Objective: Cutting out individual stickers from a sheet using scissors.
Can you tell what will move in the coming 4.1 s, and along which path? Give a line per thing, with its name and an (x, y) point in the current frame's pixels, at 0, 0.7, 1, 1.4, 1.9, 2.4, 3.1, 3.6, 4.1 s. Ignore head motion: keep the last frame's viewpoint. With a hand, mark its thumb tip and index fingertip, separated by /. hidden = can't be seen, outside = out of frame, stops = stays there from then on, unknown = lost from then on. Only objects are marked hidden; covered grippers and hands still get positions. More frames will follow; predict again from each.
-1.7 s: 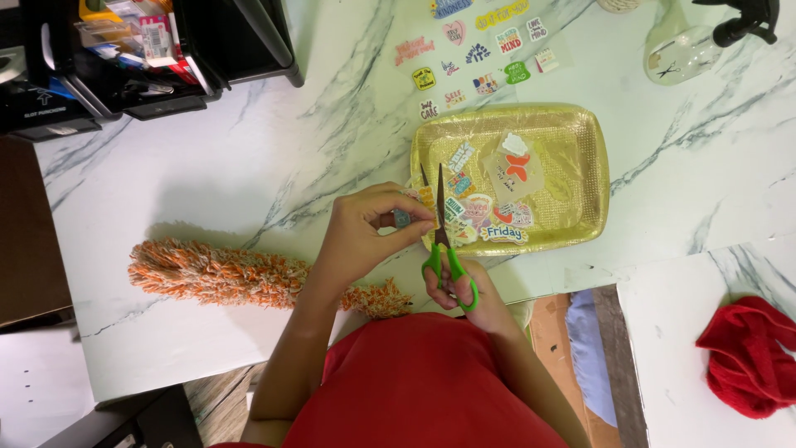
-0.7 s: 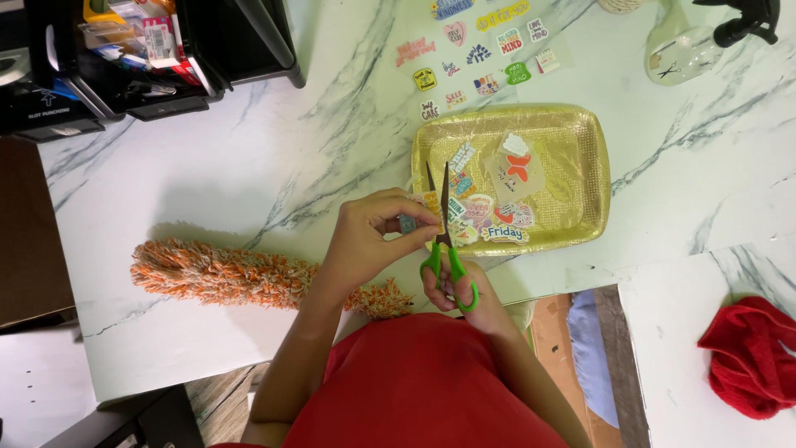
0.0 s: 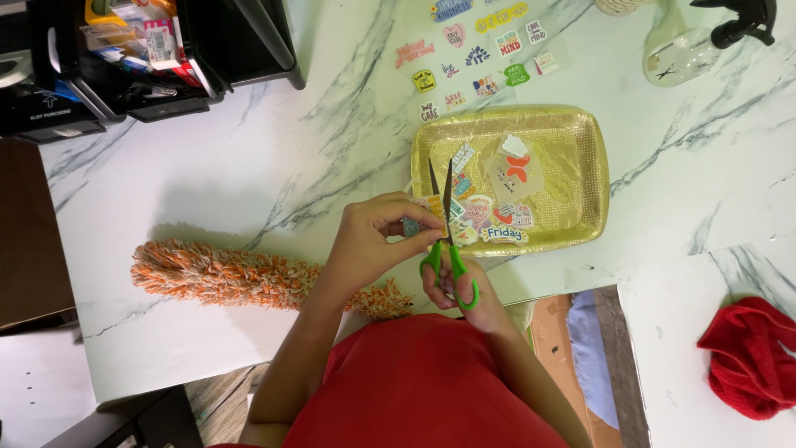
green-handled scissors: (445, 239) (442, 240) (439, 241) (426, 239) (471, 214) (515, 217) (534, 222) (501, 227) (443, 240)
orange and blue sticker: (424, 215) (419, 219) (414, 220) (390, 216) (443, 191) hidden hidden hidden (463, 188)
white sticker with red lettering: (515, 147) (515, 147) (515, 147) (515, 147) (515, 147) (515, 147) (522, 154) (496, 147) (428, 157)
left hand: (435, 236)/(438, 223) (425, 242)/(430, 228) (419, 245)/(424, 231) (400, 228)/(398, 219) (449, 203)/(449, 180) (479, 188)/(501, 162) (516, 164)/(527, 144) (494, 150)/(492, 130) (426, 158)/(424, 157)
right hand: (473, 278)/(434, 286) (468, 280)/(432, 287) (467, 277)/(432, 288) (440, 260)/(433, 281) (476, 235)/(456, 252) (518, 234)/(489, 249) (535, 241)/(504, 254) (498, 250)/(479, 263) (440, 276)/(428, 246)

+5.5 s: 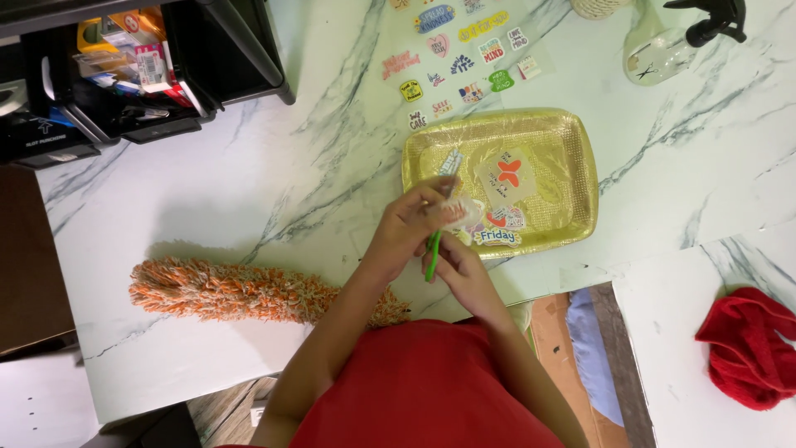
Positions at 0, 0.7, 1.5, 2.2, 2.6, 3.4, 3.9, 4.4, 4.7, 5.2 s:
green-handled scissors: (437, 239) (438, 225) (442, 223) (440, 222) (442, 222) (436, 227) (431, 230) (438, 229) stops
white sticker with red lettering: (456, 212) (420, 186) (421, 189) (421, 190) (422, 191) (414, 179) (413, 179) (423, 182) (422, 184) (424, 189)
left hand: (445, 214)/(442, 213) (423, 199)/(413, 203) (428, 202)/(414, 211) (429, 202)/(418, 210) (428, 206)/(420, 206) (412, 195)/(404, 197) (407, 189)/(401, 191) (416, 196)/(409, 195) (417, 198)/(409, 199) (419, 201)/(411, 203)
right hand: (429, 257)/(422, 251) (445, 263)/(415, 254) (454, 260)/(418, 254) (452, 262)/(422, 261) (455, 263)/(423, 261) (449, 266)/(426, 273) (445, 272)/(424, 276) (457, 274)/(424, 275) stops

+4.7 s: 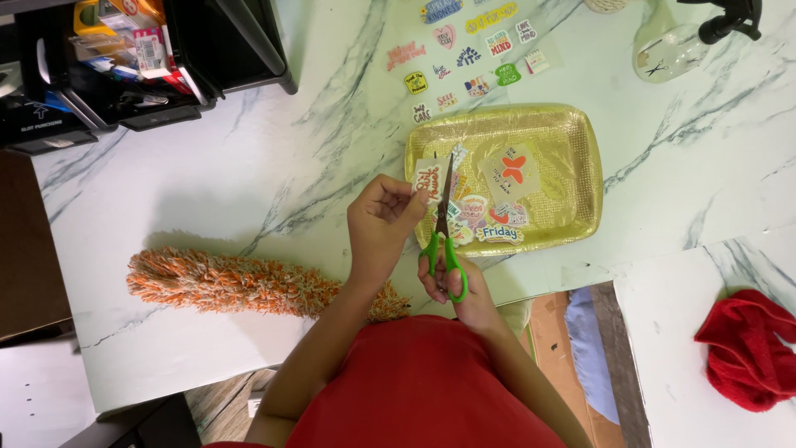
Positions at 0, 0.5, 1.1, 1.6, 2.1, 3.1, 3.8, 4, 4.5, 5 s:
white sticker with red lettering: (428, 180) (430, 186) (435, 191) (431, 192) (431, 194) (439, 202) (433, 202) (429, 204) (425, 199) (418, 191)
left hand: (423, 196)/(414, 196) (424, 198)/(416, 200) (432, 206)/(424, 208) (427, 207)/(419, 209) (426, 207)/(417, 208) (437, 217)/(430, 219) (426, 213)/(419, 213) (421, 207)/(414, 212) (413, 199)/(410, 204) (407, 188)/(404, 194)

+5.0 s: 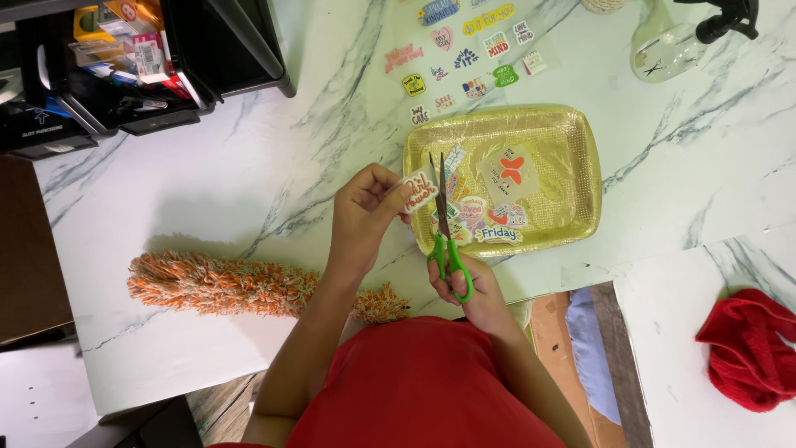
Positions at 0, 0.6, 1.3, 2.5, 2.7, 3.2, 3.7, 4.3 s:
white sticker with red lettering: (417, 190) (416, 182) (419, 187) (432, 198) (431, 198) (429, 198) (423, 195) (433, 202)
left hand: (406, 187)/(403, 193) (408, 178)/(401, 180) (411, 181)/(408, 177) (420, 201)/(415, 198) (420, 202)/(415, 198) (417, 200)/(414, 190) (415, 190)/(414, 182) (424, 199)/(423, 191)
right hand: (461, 277)/(435, 281) (455, 277)/(437, 287) (462, 279)/(436, 284) (470, 277)/(428, 279) (465, 275)/(428, 277) (469, 278)/(433, 279) (468, 280)/(436, 284) (477, 279)/(435, 284)

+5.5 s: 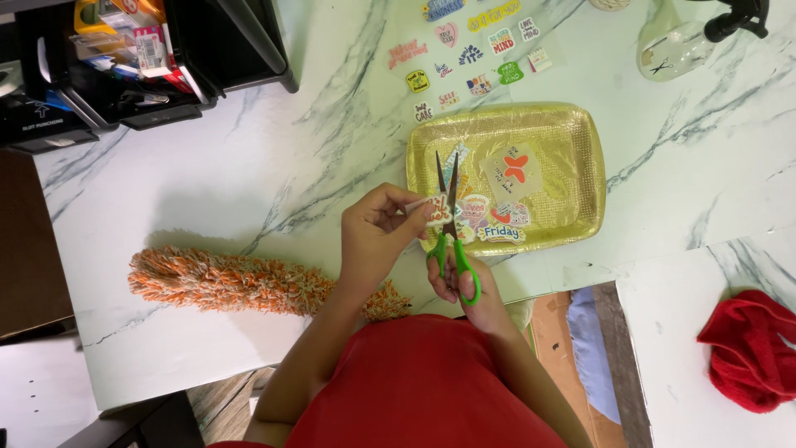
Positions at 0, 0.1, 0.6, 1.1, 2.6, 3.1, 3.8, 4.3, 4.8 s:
white sticker with red lettering: (435, 209) (433, 209) (425, 200) (420, 194) (423, 187) (424, 186) (429, 188) (432, 192) (432, 196)
left hand: (426, 211)/(422, 203) (424, 211)/(420, 203) (417, 196)/(412, 175) (413, 185)/(405, 174) (424, 195)/(420, 173) (426, 195)/(421, 173) (431, 198)/(425, 181) (435, 203)/(427, 189) (435, 207)/(425, 191)

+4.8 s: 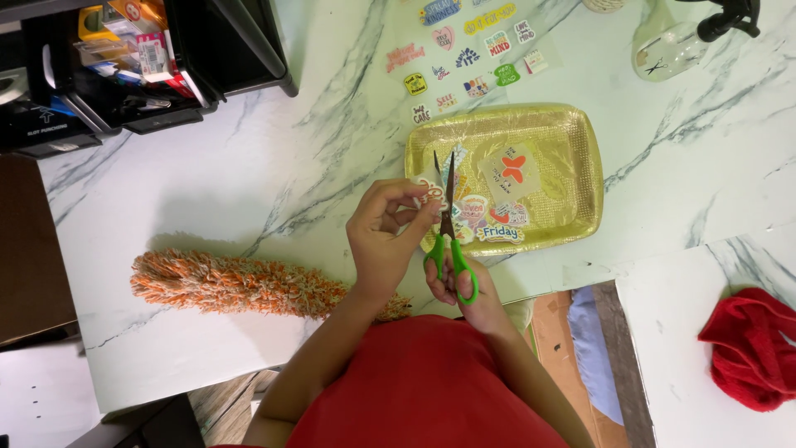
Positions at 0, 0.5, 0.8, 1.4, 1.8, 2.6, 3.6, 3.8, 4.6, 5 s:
right hand: (469, 273)/(433, 280) (474, 274)/(434, 277) (471, 275)/(436, 280) (471, 278)/(439, 282) (468, 275)/(441, 281) (470, 277)/(443, 283) (473, 277)/(441, 283) (472, 277)/(454, 278) (471, 276)/(444, 279) (471, 273)/(439, 278)

